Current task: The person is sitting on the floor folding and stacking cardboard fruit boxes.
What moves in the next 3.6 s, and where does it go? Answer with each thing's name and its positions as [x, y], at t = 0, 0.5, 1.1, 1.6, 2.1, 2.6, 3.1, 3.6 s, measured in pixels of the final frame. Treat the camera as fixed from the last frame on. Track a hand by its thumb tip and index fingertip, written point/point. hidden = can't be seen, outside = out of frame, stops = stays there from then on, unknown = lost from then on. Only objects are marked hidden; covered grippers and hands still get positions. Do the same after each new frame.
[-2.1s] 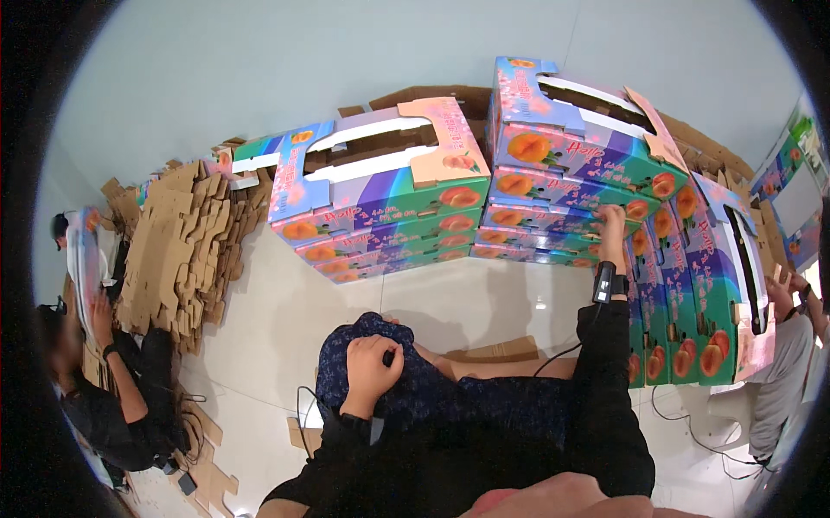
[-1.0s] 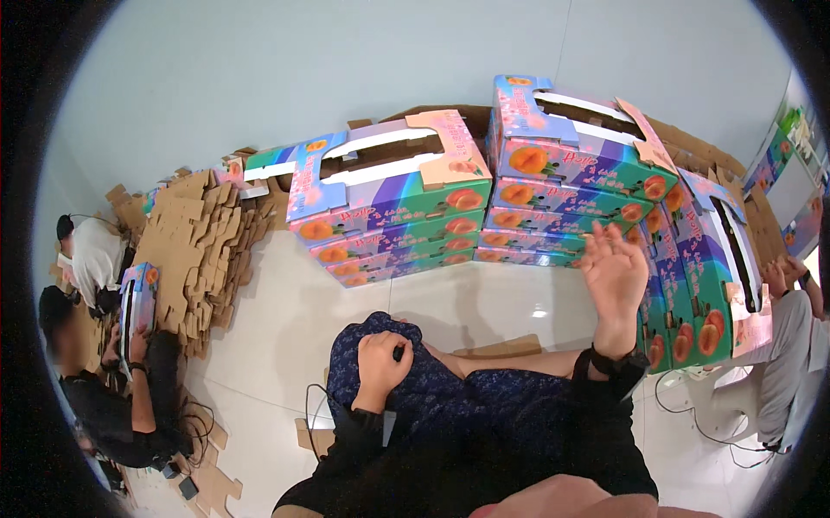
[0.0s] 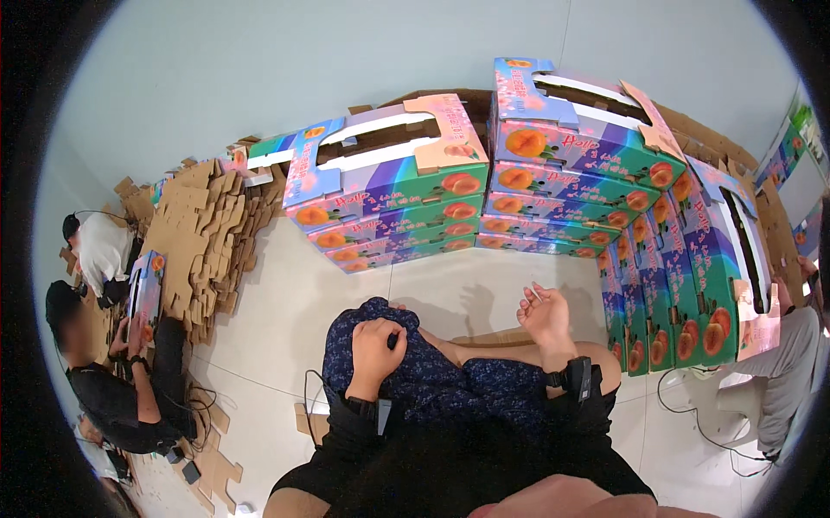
right hand: [543, 290]/[535, 285] [540, 291]/[532, 287] [505, 301]/[499, 302] [488, 309]/[483, 311] stops

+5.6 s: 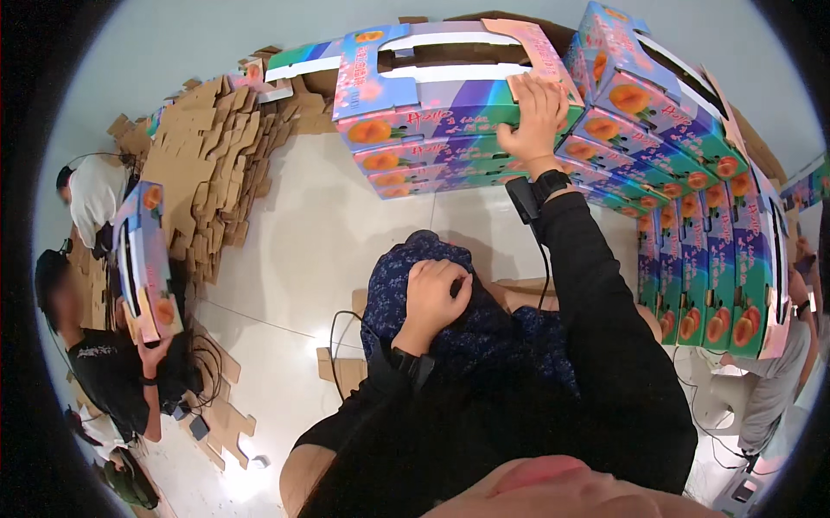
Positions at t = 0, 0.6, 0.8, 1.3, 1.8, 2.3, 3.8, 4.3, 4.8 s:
colorful peach-print cardboard box: [145, 263] [145, 263] [145, 263] [145, 263] [295, 258] [259, 255] [448, 65] [458, 116] [466, 159]
left hand: [468, 278]/[462, 278] [462, 277]/[458, 275] [362, 270]/[351, 264] [315, 286]/[282, 242] [314, 283]/[280, 250] [309, 278]/[250, 278] [264, 88]/[269, 104] [294, 182]/[333, 174] [335, 215]/[363, 192]
right hand: [507, 121]/[513, 80] [505, 119]/[516, 78] [561, 190]/[557, 174] [588, 287]/[594, 280] [583, 286]/[589, 286] [584, 287]/[589, 282] [584, 284]/[587, 275] [584, 286]/[586, 279] [587, 281]/[591, 270]

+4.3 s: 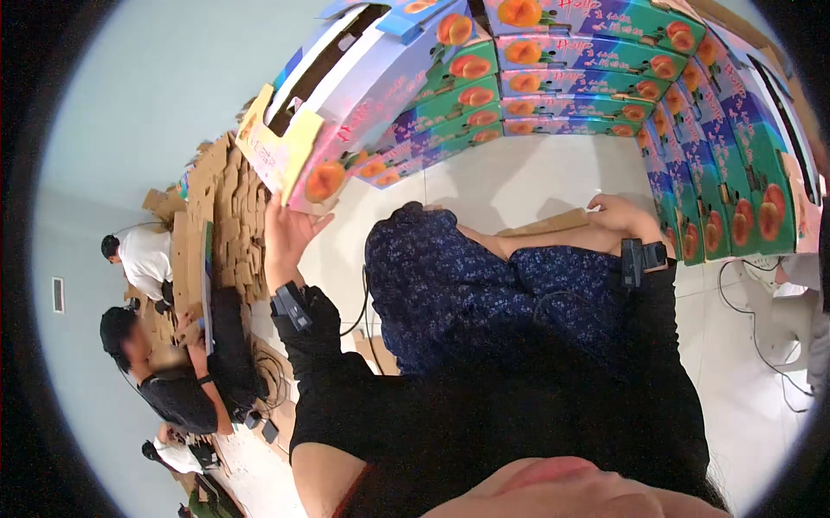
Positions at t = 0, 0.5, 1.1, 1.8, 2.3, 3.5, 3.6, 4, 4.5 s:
colorful peach-print cardboard box: [350, 101] [353, 123] [392, 159] [505, 147] [424, 178] [348, 75] [344, 67] [364, 46] [381, 61]
left hand: [275, 189]/[310, 176] [313, 204]/[338, 182] [420, 276]/[419, 239] [271, 260]/[284, 194] [308, 199]/[313, 162] [280, 123]/[272, 101] [302, 118]/[268, 101] [289, 59]/[314, 54] [303, 96]/[347, 120]
right hand: [586, 217]/[592, 211] [586, 211]/[591, 199] [451, 268]/[468, 188] [615, 224]/[596, 208] [581, 239]/[570, 181] [536, 202]/[537, 196] [533, 205]/[536, 199] [524, 216]/[523, 209] [515, 233]/[515, 226]

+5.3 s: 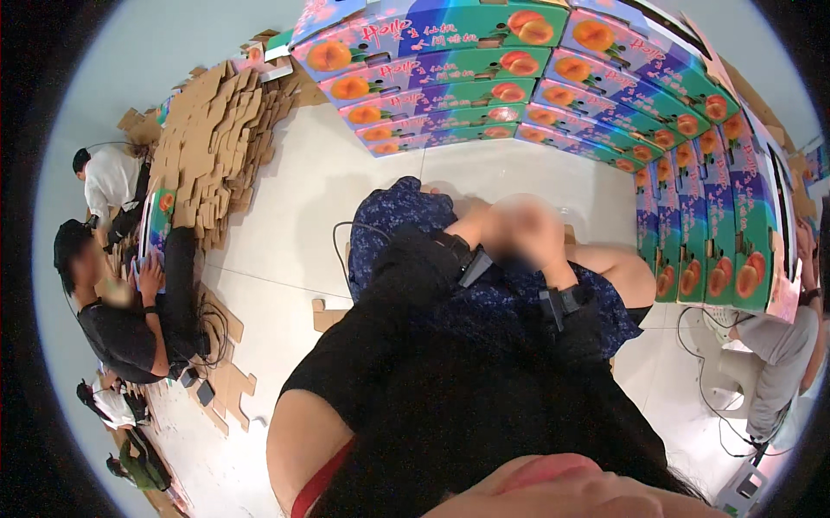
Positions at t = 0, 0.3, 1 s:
left hand: [507, 240]/[505, 228] [490, 243]/[489, 237] [492, 248]/[489, 242]
right hand: [515, 218]/[516, 205] [499, 222]/[496, 214] [503, 220]/[499, 216]

